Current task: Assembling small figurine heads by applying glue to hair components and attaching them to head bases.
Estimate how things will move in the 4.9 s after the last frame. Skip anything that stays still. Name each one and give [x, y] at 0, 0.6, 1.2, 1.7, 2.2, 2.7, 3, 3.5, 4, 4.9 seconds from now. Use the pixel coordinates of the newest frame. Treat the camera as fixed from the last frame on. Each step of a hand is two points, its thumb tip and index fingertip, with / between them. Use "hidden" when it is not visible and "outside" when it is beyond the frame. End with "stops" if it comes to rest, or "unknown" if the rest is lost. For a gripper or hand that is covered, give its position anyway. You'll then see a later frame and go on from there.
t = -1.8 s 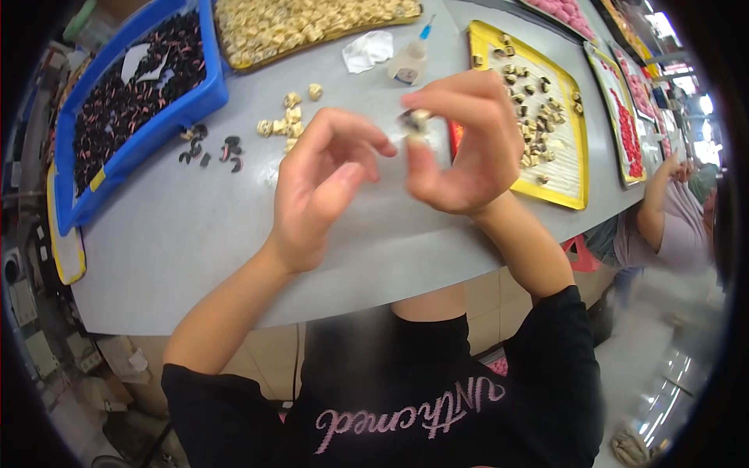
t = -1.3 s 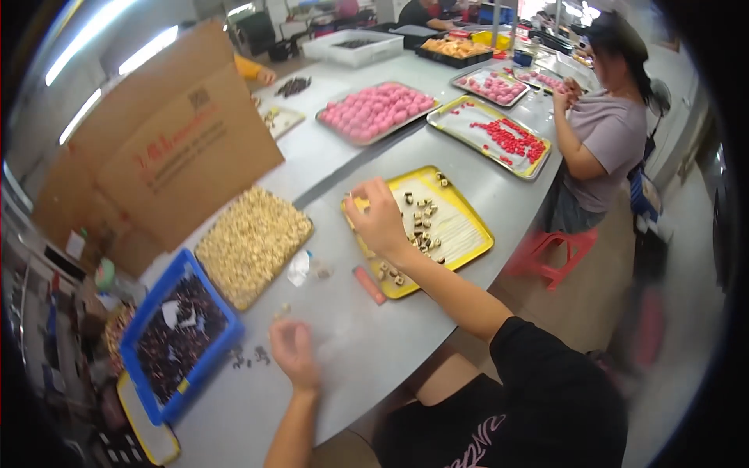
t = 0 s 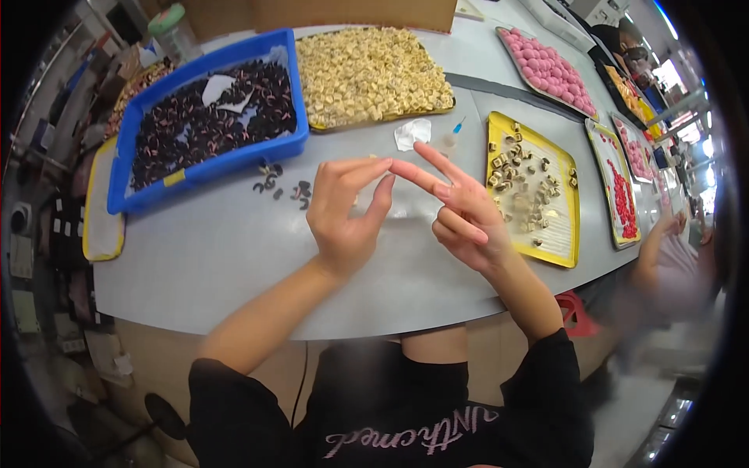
left hand: [387, 181]/[384, 165] [386, 181]/[386, 174] [384, 180]/[377, 173] [387, 180]/[377, 171] [384, 180]/[371, 170] [382, 183]/[375, 172] [382, 181]/[372, 170] [390, 189]/[382, 177] [384, 173]/[371, 167] [369, 172]/[355, 171]
right hand: [444, 187]/[418, 149] [440, 195]/[435, 145] [437, 199]/[431, 145] [437, 196]/[429, 144] [429, 202]/[426, 151] [423, 207]/[418, 159] [424, 208]/[419, 162] [417, 209]/[409, 165] [408, 220]/[401, 173] [397, 227]/[395, 167]

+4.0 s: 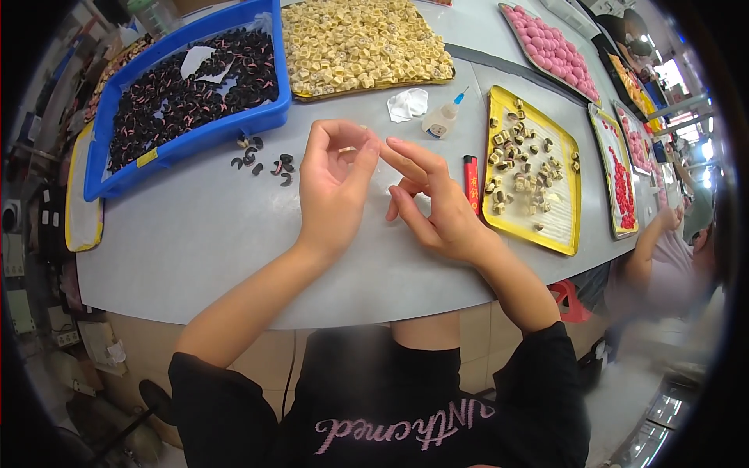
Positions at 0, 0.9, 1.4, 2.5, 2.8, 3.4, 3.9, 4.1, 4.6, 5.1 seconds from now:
left hand: [374, 142]/[360, 135] [357, 141]/[341, 139] [357, 137]/[349, 136] [378, 157]/[369, 153] [401, 175]/[389, 170] [403, 172]/[385, 169] [395, 168]/[381, 171] stops
right hand: [400, 196]/[394, 143] [388, 203]/[386, 136] [395, 192]/[396, 135] [399, 214]/[388, 168] [402, 216]/[381, 175] [399, 219]/[380, 178] [398, 226]/[376, 184] [398, 226]/[376, 184] [397, 224]/[393, 180] [398, 222]/[389, 175]

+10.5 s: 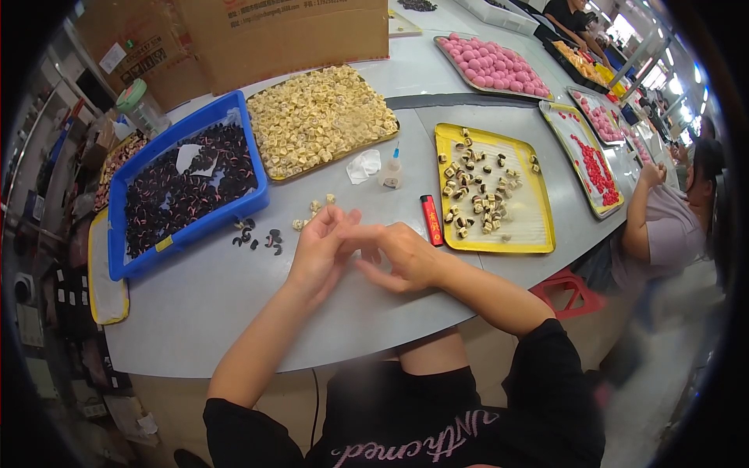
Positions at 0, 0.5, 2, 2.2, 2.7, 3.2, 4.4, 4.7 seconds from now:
black curved hair piece: [277, 249] hidden hidden hidden hidden hidden [344, 206] [378, 236]
left hand: [350, 217]/[339, 225] [315, 198]/[337, 224] [351, 302]/[354, 298] [325, 218]/[326, 221] [274, 205]/[268, 208] [272, 268]/[276, 255] [338, 214]/[336, 203] [370, 242]/[375, 232]
right hand: [363, 266]/[343, 234] [381, 292]/[355, 286] [387, 308]/[367, 305] [403, 225]/[399, 224] [423, 163]/[419, 149] [372, 187]/[382, 155] [381, 174]/[387, 152] [381, 185]/[386, 161]

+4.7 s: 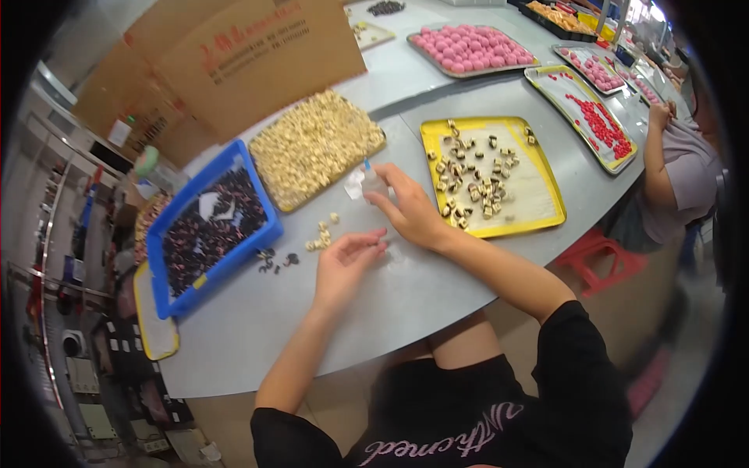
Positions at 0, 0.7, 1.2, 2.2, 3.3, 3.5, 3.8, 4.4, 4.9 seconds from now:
clear glue bottle with blue nozzle: [373, 187] [370, 190] [392, 168] [388, 188] [386, 191] [388, 191] [391, 187] [390, 188] [397, 170]
left hand: [375, 249]/[378, 239] [377, 243]/[377, 232] [381, 247]/[372, 237] [388, 255]/[360, 239] stops
right hand: [372, 195]/[372, 172] [370, 192]/[366, 171] [403, 147]/[381, 156] [387, 163]/[373, 179] [384, 168]/[369, 183] [385, 168]/[370, 183] [388, 163]/[373, 179] [388, 162]/[373, 177] [400, 148]/[384, 160]

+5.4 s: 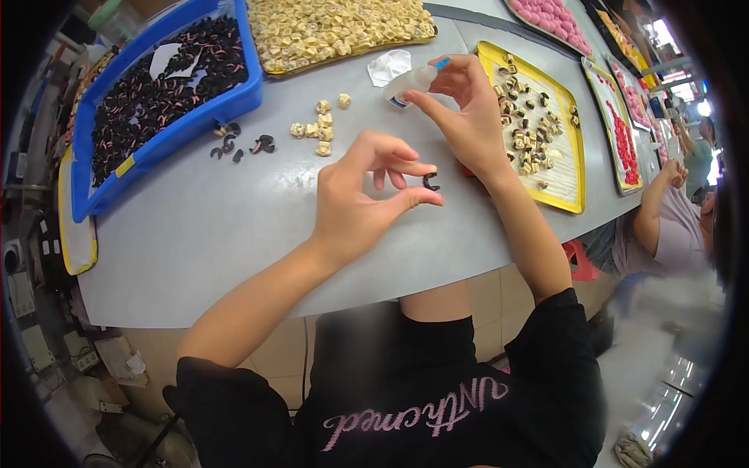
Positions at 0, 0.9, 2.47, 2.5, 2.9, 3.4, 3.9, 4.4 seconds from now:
black curved hair piece: [429, 181] [447, 204] [385, 128] [384, 128] [385, 129] [391, 134] [391, 139] [395, 145]
cream figurine head base: [323, 149] hidden [402, 118] [402, 120] [399, 126] [402, 132] [402, 137] [406, 144]
left hand: [432, 191]/[406, 157] [444, 222]/[414, 183] [390, 143]/[347, 117] [390, 143]/[347, 116] [390, 143]/[350, 118] [395, 148]/[355, 118] [401, 151]/[364, 123] [400, 156]/[372, 130]
right hand: [413, 98]/[434, 70] [364, 183]/[333, 160] [419, 117]/[398, 103] [419, 118]/[399, 105] [415, 125]/[401, 122] [414, 130]/[396, 120] [415, 130]/[386, 111] [418, 140]/[388, 112]

